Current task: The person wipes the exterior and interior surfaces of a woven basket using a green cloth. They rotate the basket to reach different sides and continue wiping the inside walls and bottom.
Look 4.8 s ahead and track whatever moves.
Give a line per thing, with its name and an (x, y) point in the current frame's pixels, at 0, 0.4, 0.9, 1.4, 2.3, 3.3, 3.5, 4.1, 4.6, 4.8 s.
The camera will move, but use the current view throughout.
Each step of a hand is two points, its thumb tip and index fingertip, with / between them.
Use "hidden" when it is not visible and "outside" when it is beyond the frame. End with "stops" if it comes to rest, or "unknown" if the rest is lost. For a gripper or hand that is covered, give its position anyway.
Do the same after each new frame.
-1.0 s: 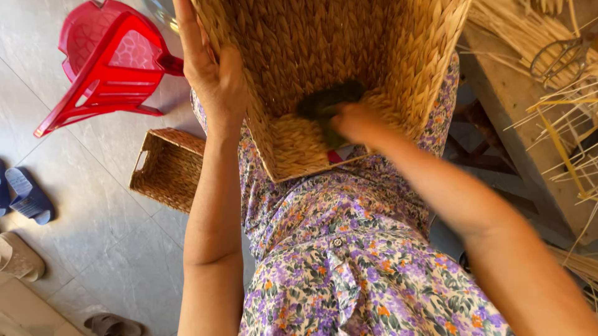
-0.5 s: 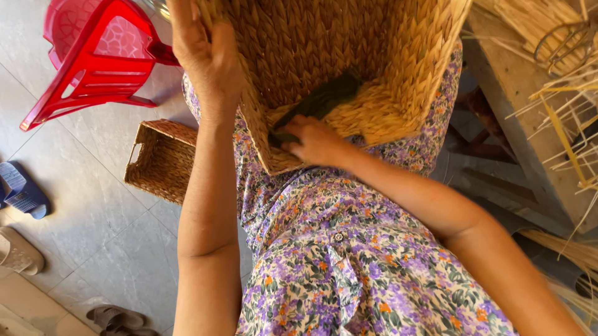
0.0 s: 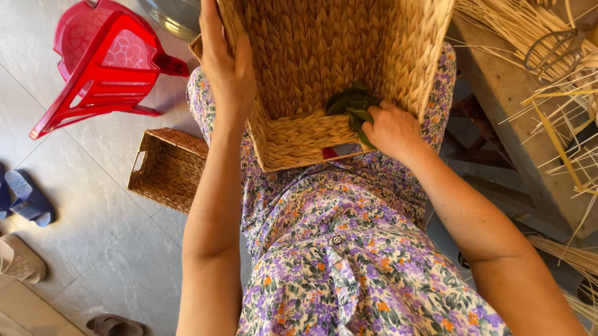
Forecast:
large woven basket: (332, 58) (335, 49) (370, 26) (367, 13) (338, 3) outside (336, 1) (336, 12) (329, 21) (334, 17)
dark green cloth: (355, 109) (355, 118) (333, 138) (314, 105) (297, 101) (343, 64) (283, 88) (376, 47) (317, 77) (395, 42)
left hand: (238, 42)/(212, 3) (265, 122)/(244, 85) (228, 84)/(223, 29) (182, 8)/outside (208, 97)/(169, 60) (203, 89)/(159, 31) (196, 87)/(150, 30) (202, 76)/(157, 33) (201, 78)/(153, 37) (205, 81)/(161, 40)
right hand: (365, 124)/(371, 117) (367, 126)/(374, 122) (347, 133)/(341, 121) (333, 97)/(340, 86) (308, 89)/(309, 71) (304, 104)/(309, 102) (262, 120)/(258, 113) (358, 77)/(371, 64) (339, 98)/(339, 84) (393, 67)/(404, 58)

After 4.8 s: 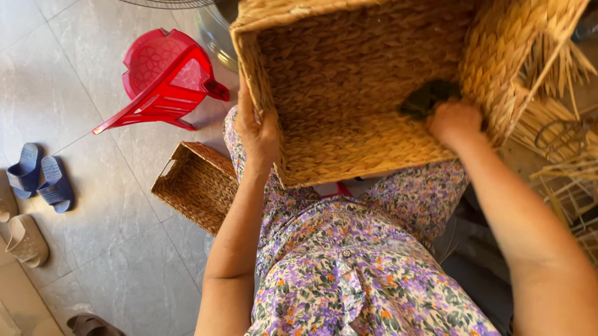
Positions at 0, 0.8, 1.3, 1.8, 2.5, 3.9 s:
dark green cloth: (428, 99) (427, 99) (332, 124) (390, 107) (417, 100) (364, 111)
left hand: (268, 106)/(244, 69) (264, 114)/(242, 68) (263, 117)/(238, 72) (262, 116)/(237, 73) (260, 116)/(236, 74) (264, 111)/(240, 71)
right hand: (424, 119)/(434, 113) (429, 110)/(437, 102) (317, 149)/(314, 139) (373, 125)/(382, 121) (414, 119)/(422, 105) (379, 125)/(378, 113)

